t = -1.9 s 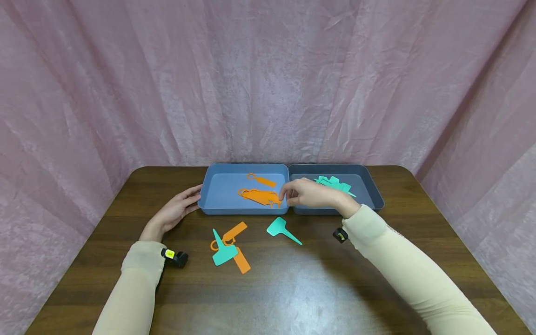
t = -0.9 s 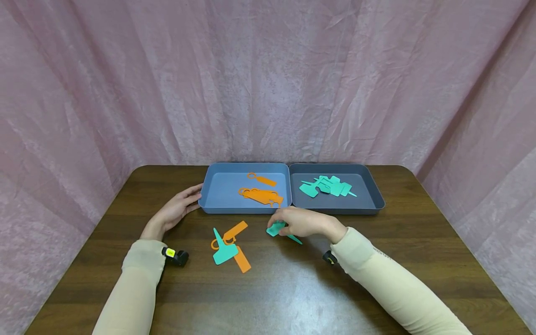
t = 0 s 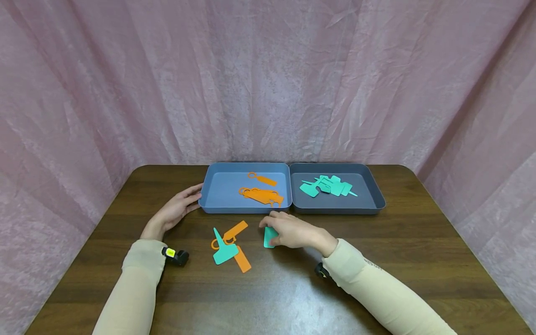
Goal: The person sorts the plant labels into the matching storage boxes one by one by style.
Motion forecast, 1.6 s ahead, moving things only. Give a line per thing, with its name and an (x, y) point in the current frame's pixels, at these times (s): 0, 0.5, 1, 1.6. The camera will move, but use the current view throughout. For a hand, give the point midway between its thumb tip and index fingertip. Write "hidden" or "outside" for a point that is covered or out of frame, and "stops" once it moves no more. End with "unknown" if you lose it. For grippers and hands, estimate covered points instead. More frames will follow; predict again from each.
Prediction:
right hand: (262, 235) (261, 240) (268, 237) (272, 231)

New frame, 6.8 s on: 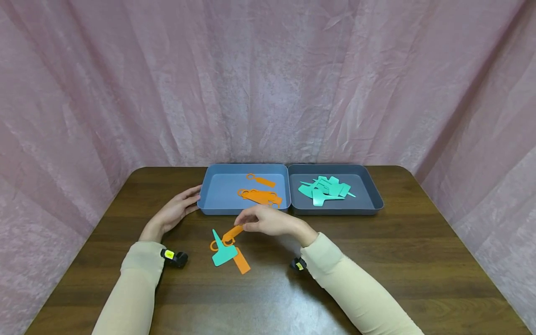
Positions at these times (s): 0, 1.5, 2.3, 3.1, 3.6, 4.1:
orange ring-top plant tag: (232, 234) (247, 238) (245, 233) (244, 221) (248, 218) (258, 199)
right hand: (238, 227) (248, 238) (246, 233) (246, 219) (251, 216) (261, 200)

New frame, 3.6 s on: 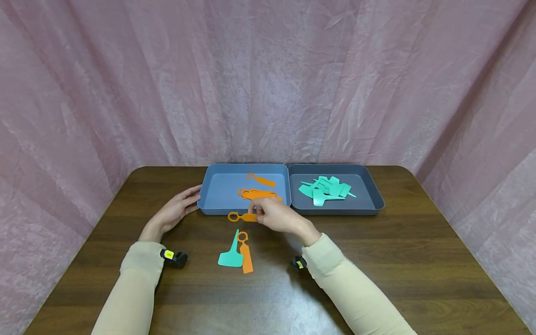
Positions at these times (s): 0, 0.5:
orange ring-top plant tag: (248, 218) (258, 199)
right hand: (251, 216) (261, 199)

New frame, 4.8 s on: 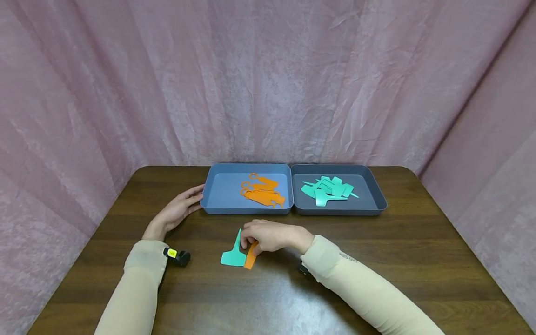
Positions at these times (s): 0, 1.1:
orange ring-top plant tag: (252, 254) (267, 246)
right hand: (247, 252) (266, 248)

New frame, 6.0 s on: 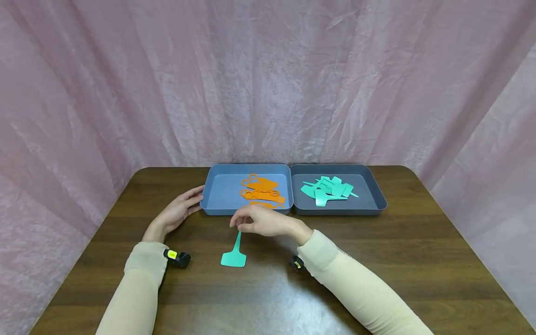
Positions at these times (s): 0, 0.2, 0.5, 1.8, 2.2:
teal T-shaped plant label: (234, 256) (234, 256) (234, 256) (249, 246) (258, 231)
right hand: (233, 227) (229, 234) (229, 249) (249, 240) (258, 227)

